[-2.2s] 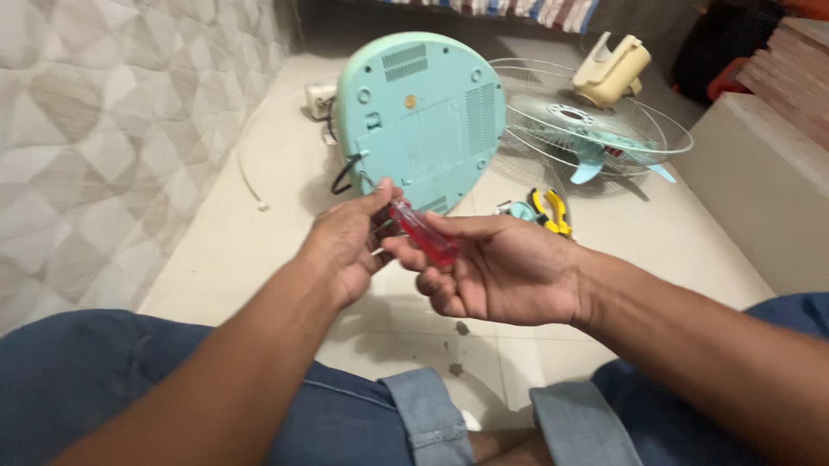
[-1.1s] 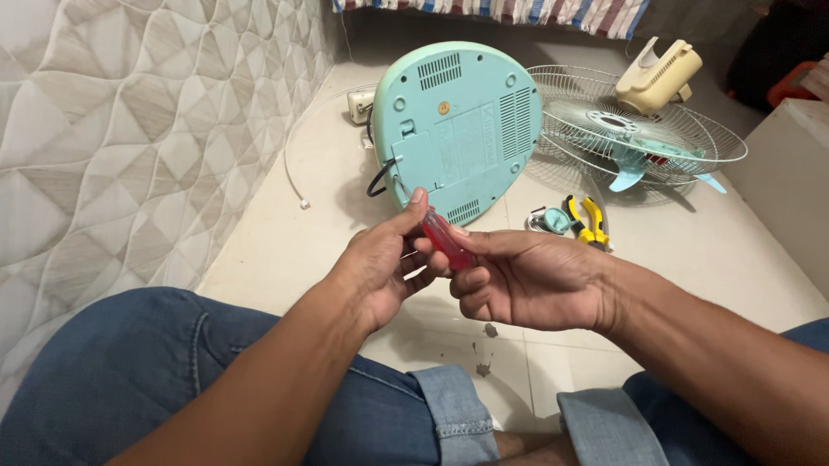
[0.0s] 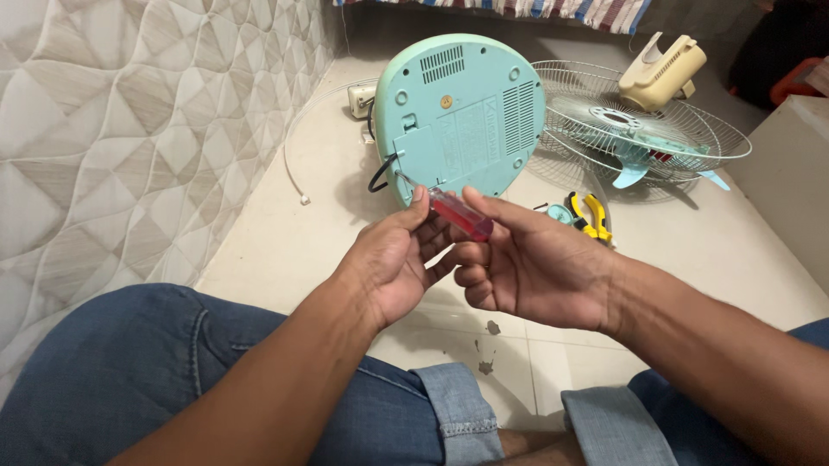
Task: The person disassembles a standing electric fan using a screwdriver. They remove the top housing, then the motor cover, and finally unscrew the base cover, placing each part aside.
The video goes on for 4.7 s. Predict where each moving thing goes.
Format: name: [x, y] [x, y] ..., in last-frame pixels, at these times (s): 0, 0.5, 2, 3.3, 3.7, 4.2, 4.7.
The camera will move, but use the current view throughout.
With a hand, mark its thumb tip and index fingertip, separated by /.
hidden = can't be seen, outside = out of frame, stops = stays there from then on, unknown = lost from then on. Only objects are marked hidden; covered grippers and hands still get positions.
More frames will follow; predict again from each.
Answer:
red-handled screwdriver: [449, 208] [448, 213] [454, 217] [451, 228] [449, 223] [440, 220] [447, 211]
left hand: [417, 189]/[443, 210] [421, 182]/[438, 221] [427, 180]/[437, 229] [426, 182]/[446, 220] [419, 181]/[447, 216] [425, 203]/[441, 211] [403, 187]/[434, 224]
right hand: [467, 187]/[450, 232] [468, 200]/[452, 228] [466, 202]/[437, 229] [456, 215]/[442, 246] [460, 210]/[431, 248] [459, 197]/[454, 244] [467, 199]/[447, 236]

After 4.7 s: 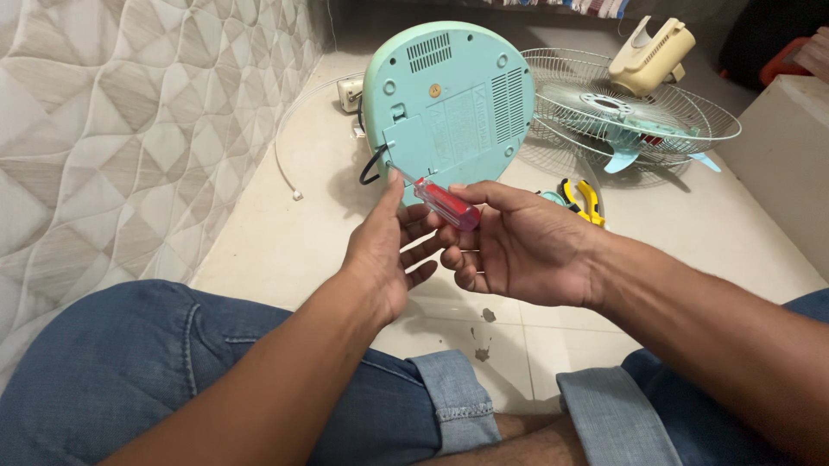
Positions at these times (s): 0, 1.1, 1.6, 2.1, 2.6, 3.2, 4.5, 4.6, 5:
left hand: [392, 178]/[425, 214] [409, 155]/[446, 198] [411, 169]/[436, 202] [415, 164]/[440, 196] [410, 162]/[435, 206] [413, 171]/[434, 195] [407, 170]/[433, 198] [408, 170]/[433, 191] [407, 172]/[434, 203]

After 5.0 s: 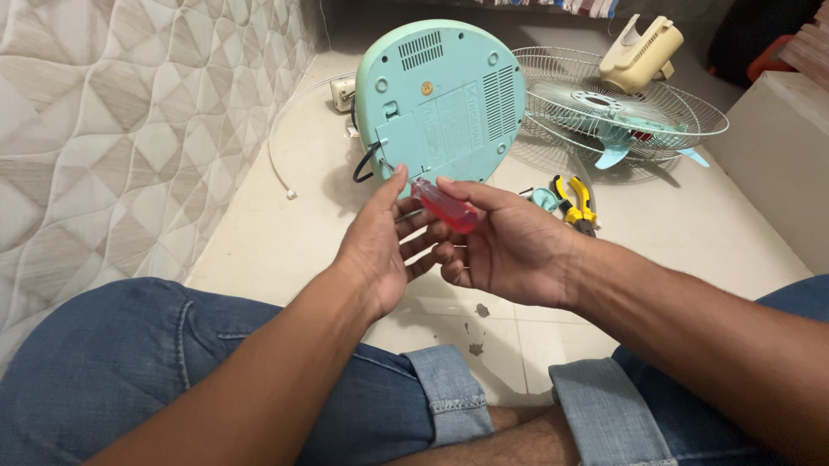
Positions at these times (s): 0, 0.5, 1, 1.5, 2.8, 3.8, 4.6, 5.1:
left hand: [400, 171]/[427, 201] [412, 171]/[427, 200] [418, 171]/[436, 198] [419, 168]/[429, 201] [426, 177]/[440, 212] [422, 177]/[440, 212] [375, 167]/[394, 176] [372, 161]/[385, 163]

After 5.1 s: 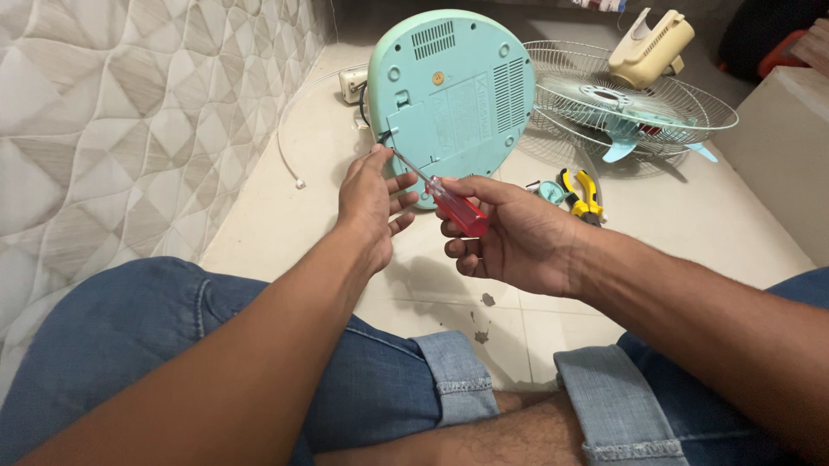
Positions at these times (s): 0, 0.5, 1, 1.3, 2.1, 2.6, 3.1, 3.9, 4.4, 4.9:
red-handled screwdriver: [446, 199] [438, 217] [425, 235] [408, 238] [435, 208] [443, 215] [440, 210] [450, 255] [510, 161] [496, 174]
small dark screw: hidden hidden [393, 132] [408, 116] [464, 203] hidden hidden hidden [548, 227] [548, 227]
left hand: [380, 149]/[392, 152] [383, 148]/[399, 157] [398, 145]/[403, 152] [409, 143]/[410, 148] [457, 210]/[455, 217] [441, 220]/[439, 227] [442, 212]/[434, 217] [401, 192]/[397, 191] [401, 179]/[391, 177] [389, 171]/[384, 175]
right hand: [450, 179]/[445, 210] [438, 192]/[444, 224] [417, 237]/[433, 262] [430, 249]/[436, 263] [472, 194]/[461, 202] [528, 210]/[534, 206] [548, 224]/[551, 218] [450, 257]/[440, 257] [510, 148]/[502, 149] [498, 159]/[487, 162]

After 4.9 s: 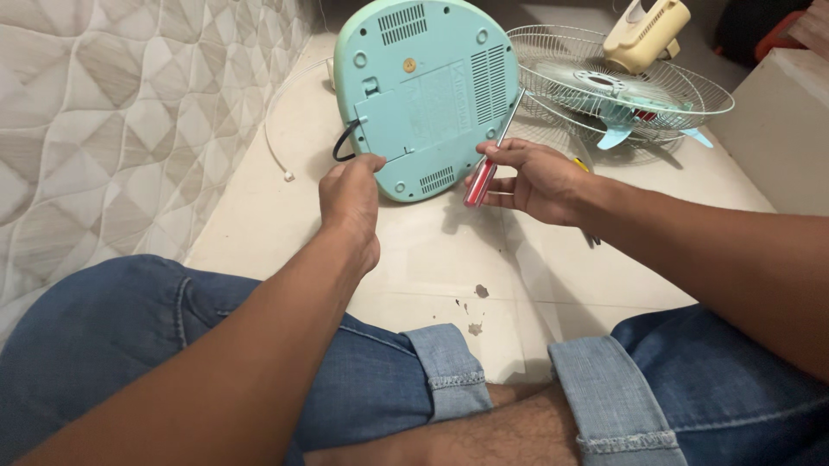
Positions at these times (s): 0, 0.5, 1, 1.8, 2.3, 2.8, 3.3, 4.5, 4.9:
red-handled screwdriver: [490, 162] [444, 263] [454, 258] [449, 253] [446, 252] [440, 250] [438, 242] [444, 244] [442, 237]
left hand: [379, 160]/[375, 165] [428, 208]/[427, 213] [432, 205]/[433, 209] [441, 222]/[441, 240] [445, 223]/[441, 249] [447, 219]/[443, 251] [435, 219]/[439, 243] [438, 215]/[438, 234] [447, 203]/[439, 230]
right hand: [491, 146]/[480, 149] [432, 249]/[437, 262] [446, 242]/[438, 248] [438, 234]/[440, 236] [451, 244]/[446, 275] [444, 259]/[438, 282] [435, 271]/[453, 275] [449, 237]/[443, 260] [449, 231]/[454, 253]

